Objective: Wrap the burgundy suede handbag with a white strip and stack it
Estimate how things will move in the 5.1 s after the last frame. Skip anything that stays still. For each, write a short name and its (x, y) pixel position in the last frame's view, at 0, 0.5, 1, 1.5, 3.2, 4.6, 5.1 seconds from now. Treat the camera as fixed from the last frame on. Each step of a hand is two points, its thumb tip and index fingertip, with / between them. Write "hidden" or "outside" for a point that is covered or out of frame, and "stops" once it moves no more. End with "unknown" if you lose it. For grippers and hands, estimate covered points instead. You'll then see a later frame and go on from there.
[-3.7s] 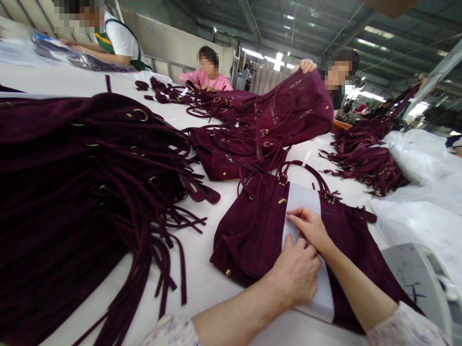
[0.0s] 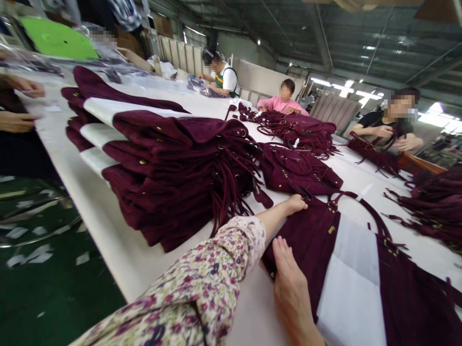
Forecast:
burgundy suede handbag: (350, 279) (358, 293) (357, 288) (357, 281) (358, 249) (341, 246) (340, 246)
left hand: (312, 204)/(309, 206) (277, 250)/(282, 235) (274, 252)/(278, 250) (273, 240)/(287, 239) outside outside outside
right hand: (286, 272)/(276, 241) (289, 263)/(296, 237) (287, 277)/(280, 251) (283, 277)/(274, 250) unknown

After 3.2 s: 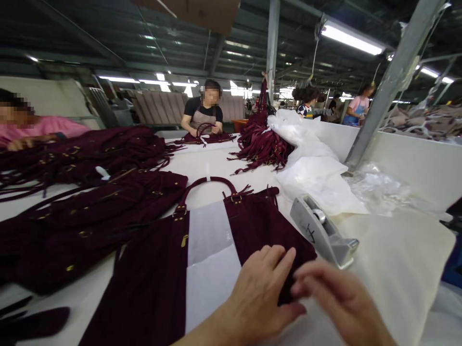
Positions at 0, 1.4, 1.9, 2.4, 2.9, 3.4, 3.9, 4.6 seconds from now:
left hand: (302, 311)/(295, 251) (292, 299)/(305, 273) (293, 299)/(304, 273) (278, 293)/(300, 260) (291, 304)/(316, 279) (294, 309)/(314, 285) (295, 308)/(315, 287) (291, 315)/(314, 294)

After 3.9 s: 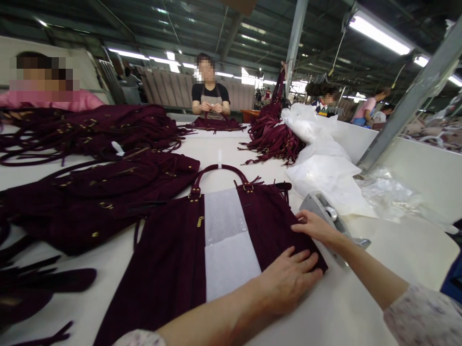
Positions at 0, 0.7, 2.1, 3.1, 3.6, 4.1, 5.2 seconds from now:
burgundy suede handbag: (220, 245) (222, 248) (245, 289) hidden hidden hidden hidden
white wrapping strip: (228, 242) (228, 242) (241, 306) hidden hidden hidden hidden
left hand: (306, 293)/(326, 276) (301, 299)/(324, 282) outside unknown
right hand: (294, 229)/(296, 224) (289, 226)/(282, 205) (319, 279)/(306, 262) unknown

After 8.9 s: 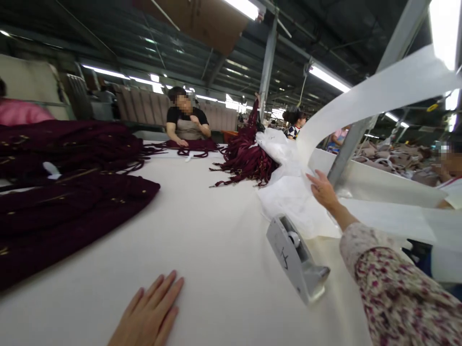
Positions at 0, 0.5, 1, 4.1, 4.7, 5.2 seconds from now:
burgundy suede handbag: (72, 219) (72, 219) (72, 219) (72, 219) outside (13, 301)
white wrapping strip: (401, 221) (438, 255) (449, 315) hidden hidden hidden
white wrapping strip: (375, 94) (254, 174) (254, 174) hidden hidden hidden
left hand: (174, 311)/(183, 282) (176, 308)/(185, 279) (189, 293)/(192, 267) unknown
right hand: (315, 180)/(313, 174) (369, 193)/(353, 191) outside (111, 291)/(89, 287) outside/(8, 251) outside

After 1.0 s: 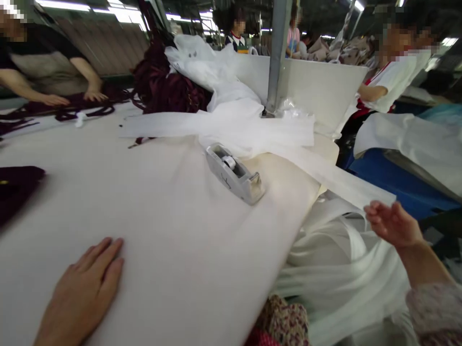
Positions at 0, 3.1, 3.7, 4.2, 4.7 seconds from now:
burgundy suede handbag: (16, 190) (16, 190) outside outside hidden
white wrapping strip: (339, 179) hidden hidden hidden outside
right hand: (387, 200)/(371, 206) (7, 309)/outside outside unknown

